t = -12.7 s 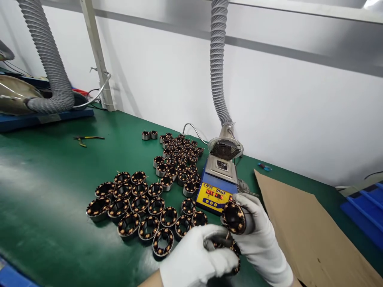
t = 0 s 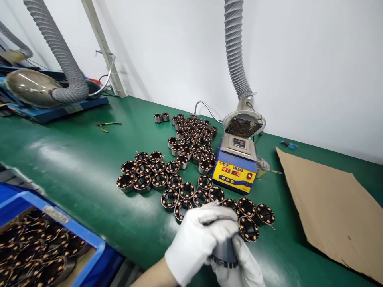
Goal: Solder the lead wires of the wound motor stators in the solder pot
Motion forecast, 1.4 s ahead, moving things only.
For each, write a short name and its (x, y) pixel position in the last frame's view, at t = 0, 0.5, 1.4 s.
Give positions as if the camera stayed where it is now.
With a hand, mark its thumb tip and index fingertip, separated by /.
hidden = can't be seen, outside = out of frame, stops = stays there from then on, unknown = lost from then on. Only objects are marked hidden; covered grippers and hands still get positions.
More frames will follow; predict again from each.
copper-wound motor stator: (224, 249) (235, 248) (223, 252)
left hand: (232, 226)/(232, 218) (235, 281)/(233, 223) (224, 208)/(226, 205)
right hand: (237, 237)/(224, 234) (248, 226)/(218, 229) unknown

